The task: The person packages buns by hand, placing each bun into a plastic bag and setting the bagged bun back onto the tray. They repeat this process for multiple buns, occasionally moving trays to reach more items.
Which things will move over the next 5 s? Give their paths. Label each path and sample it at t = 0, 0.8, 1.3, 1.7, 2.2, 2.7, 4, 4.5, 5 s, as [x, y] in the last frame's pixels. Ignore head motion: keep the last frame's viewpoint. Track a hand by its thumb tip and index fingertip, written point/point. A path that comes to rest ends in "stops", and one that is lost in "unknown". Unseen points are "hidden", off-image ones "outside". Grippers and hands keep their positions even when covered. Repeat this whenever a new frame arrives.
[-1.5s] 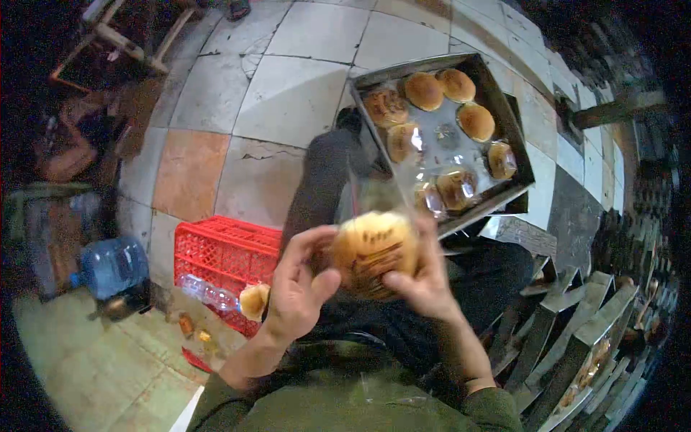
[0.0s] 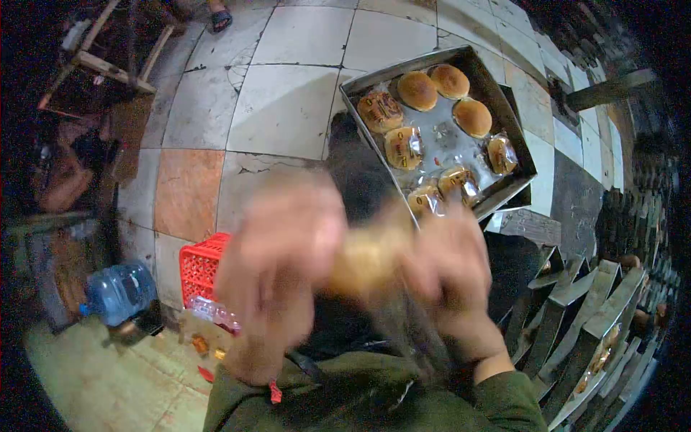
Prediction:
bun in a clear printed bag: [367, 259] [443, 126] stops
round golden bun: [472, 117] [472, 117] [472, 117] [472, 117] [471, 114] [470, 238] [365, 332] [329, 202] [303, 249]
clear printed plastic bag: hidden hidden [444, 270] [430, 190] [426, 170] [405, 259] [398, 329] [343, 246] [326, 264]
left hand: [308, 205]/[313, 199] [240, 320]/[236, 273] [412, 275]/[413, 263] [387, 187]/[384, 192] [374, 155]/[377, 161] [389, 204]/[392, 208] [318, 314]/[371, 246] [257, 188]/[326, 161] [249, 232]/[315, 193]
right hand: [393, 235]/[402, 242] [460, 164]/[474, 148] [487, 227]/[485, 222] [493, 129]/[492, 134] [474, 106]/[483, 98] [488, 228]/[480, 204] outside/[398, 370] [344, 365]/[336, 352] [379, 326]/[381, 314]

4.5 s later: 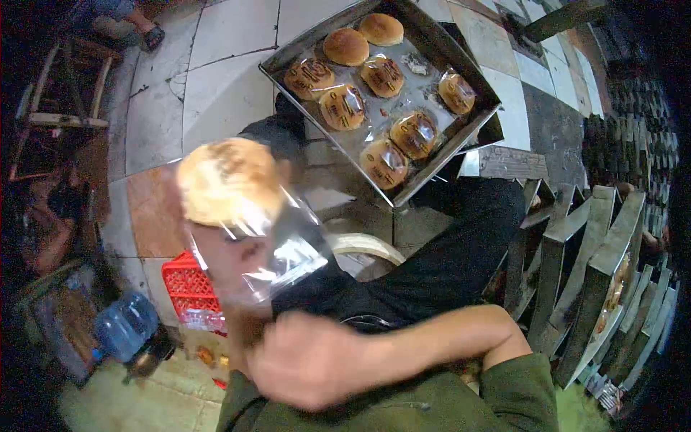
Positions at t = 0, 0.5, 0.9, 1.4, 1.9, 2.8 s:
round golden bun: [230, 181] [219, 237] [235, 233] [230, 237] [291, 305] [298, 321]
clear printed plastic bag: [252, 225] [234, 248] [253, 262] [239, 259] [286, 295] [285, 313]
left hand: [151, 189]/[209, 140] [148, 234]/[209, 177] [169, 237]/[221, 188] [184, 240]/[196, 212] [249, 296]/[253, 278] [235, 312]/[230, 292]
right hand: [284, 356]/[266, 344] [324, 305]/[322, 292] [332, 308]/[327, 284] [338, 375]/[339, 364] [297, 265]/[298, 244] [347, 285]/[349, 295]

